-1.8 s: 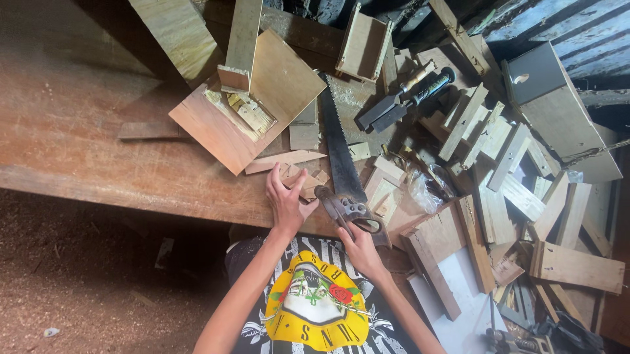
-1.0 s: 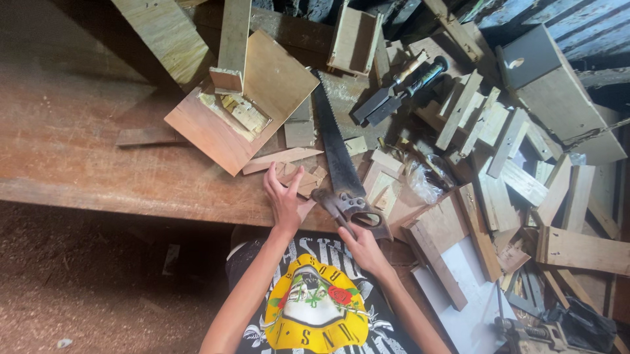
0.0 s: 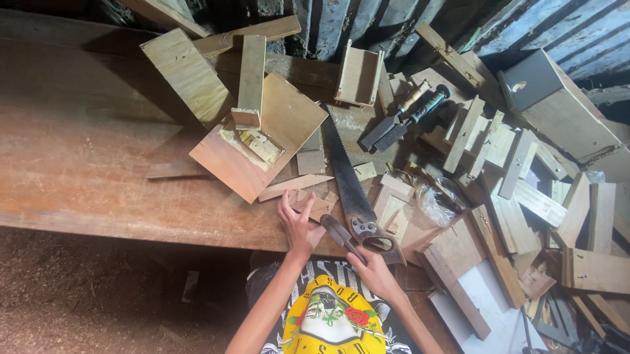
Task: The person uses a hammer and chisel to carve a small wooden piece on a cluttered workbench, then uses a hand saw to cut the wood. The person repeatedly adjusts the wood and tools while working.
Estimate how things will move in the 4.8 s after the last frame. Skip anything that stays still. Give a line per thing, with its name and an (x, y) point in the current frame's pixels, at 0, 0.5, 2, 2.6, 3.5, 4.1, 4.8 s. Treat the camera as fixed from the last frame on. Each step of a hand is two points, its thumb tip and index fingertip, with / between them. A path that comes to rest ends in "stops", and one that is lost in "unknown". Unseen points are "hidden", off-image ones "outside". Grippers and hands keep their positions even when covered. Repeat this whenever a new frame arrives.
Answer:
metal claw hammer: (342, 237) (341, 236) (341, 237) (340, 234) (337, 241) (346, 235) (368, 232)
right hand: (350, 258)/(356, 263) (351, 256)/(356, 262) (350, 256)/(350, 258) (348, 256)/(350, 262) (345, 264)/(348, 262) (347, 258)/(348, 256) (365, 256)/(365, 255)

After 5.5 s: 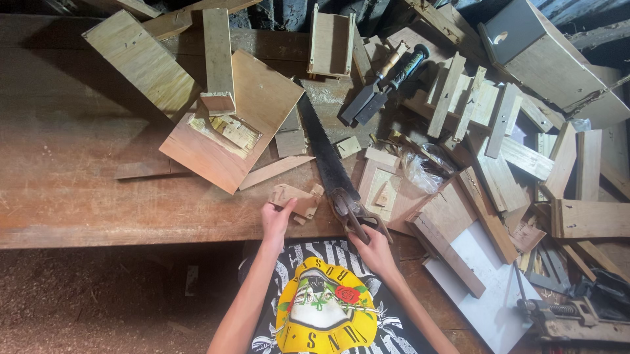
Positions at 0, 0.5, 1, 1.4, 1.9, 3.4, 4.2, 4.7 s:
small wooden block with nails: (294, 201) (300, 196) (307, 208) (309, 211) (301, 215) (320, 237) (300, 209) (300, 189)
left hand: (297, 199)/(293, 195) (305, 203)/(304, 196) (321, 223)/(319, 189) (328, 228)/(327, 200) (322, 228)/(314, 191) (359, 259)/(298, 178) (300, 196)/(313, 188) (303, 187)/(283, 167)

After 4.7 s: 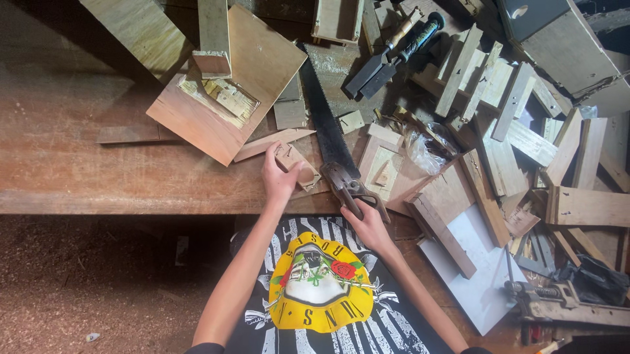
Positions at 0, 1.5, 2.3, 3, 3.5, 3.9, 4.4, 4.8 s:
metal claw hammer: (343, 191) (346, 189) (350, 187) (350, 187) (339, 189) (321, 193) (314, 194) (318, 191)
small wooden block with nails: (297, 165) (308, 176) (312, 176) (305, 175) (296, 168) stops
left hand: (301, 163)/(280, 142) (313, 205)/(313, 155) (309, 209)/(310, 171) (301, 205)/(299, 189) (303, 196)/(294, 180) (302, 192)/(298, 184) (299, 194)/(299, 182) (303, 192)/(299, 187)
right hand: (343, 210)/(347, 212) (345, 209)/(350, 213) (349, 207)/(353, 212) (348, 206)/(351, 211) (339, 207)/(347, 211) (332, 216)/(338, 219) (325, 218)/(334, 216) (330, 216)/(337, 216)

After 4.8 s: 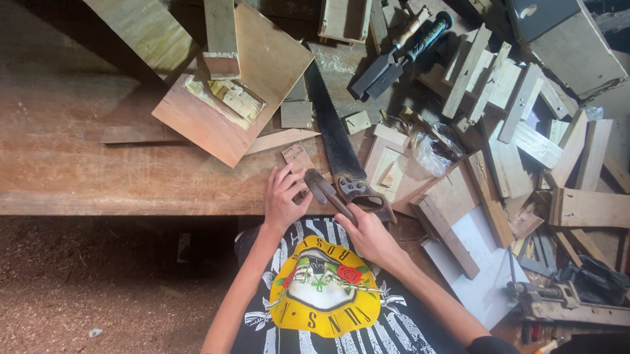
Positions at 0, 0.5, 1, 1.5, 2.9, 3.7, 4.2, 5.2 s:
metal claw hammer: (326, 193) (326, 196) (323, 196) (329, 195) (353, 192) (336, 192) (341, 188) (338, 194)
left hand: (309, 193)/(306, 188) (309, 194)/(306, 188) (308, 196)/(306, 185) (310, 194)/(304, 188) (321, 188)/(317, 164) (312, 189)/(305, 180) stops
right hand: (338, 218)/(344, 218) (335, 218)/(348, 220) (335, 220)/(344, 218) (339, 221)/(347, 224) (356, 209)/(357, 220) (341, 215)/(350, 221) (345, 211)/(348, 215) (343, 216)/(348, 216)

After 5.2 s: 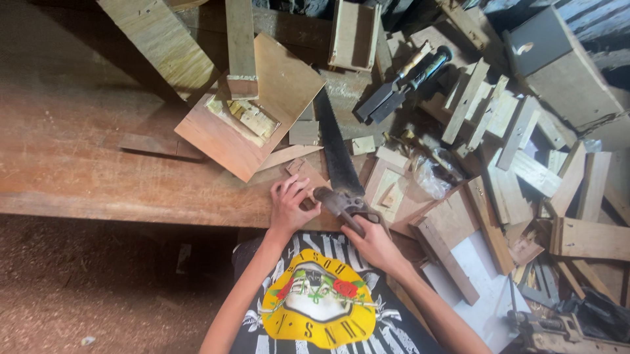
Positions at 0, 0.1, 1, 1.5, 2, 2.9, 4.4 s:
metal claw hammer: (340, 207) (341, 204) (332, 209) (327, 202) (322, 206) (333, 203) (338, 203)

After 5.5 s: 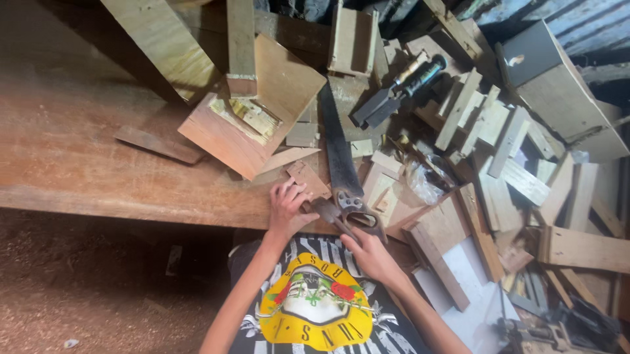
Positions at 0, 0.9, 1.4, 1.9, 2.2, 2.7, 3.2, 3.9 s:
metal claw hammer: (333, 215) (361, 205) (364, 202) (371, 208) (364, 208) (357, 209) (348, 207) (336, 203)
small wooden block with nails: (307, 181) (313, 181) (313, 181) (313, 181) (313, 181) (310, 184) (312, 190) (304, 199)
left hand: (315, 210)/(310, 192) (315, 204)/(312, 200) (312, 209)/(305, 194) (306, 214)/(298, 202) (311, 211)/(300, 202) (304, 209)/(312, 170) (319, 204)/(309, 168) (307, 197)/(308, 173)
right hand: (344, 237)/(349, 240) (367, 225)/(365, 240) (366, 223)/(365, 236) (372, 227)/(370, 237) (365, 228)/(365, 238) (359, 230)/(360, 236) (354, 234)/(354, 234) (335, 226)/(339, 221)

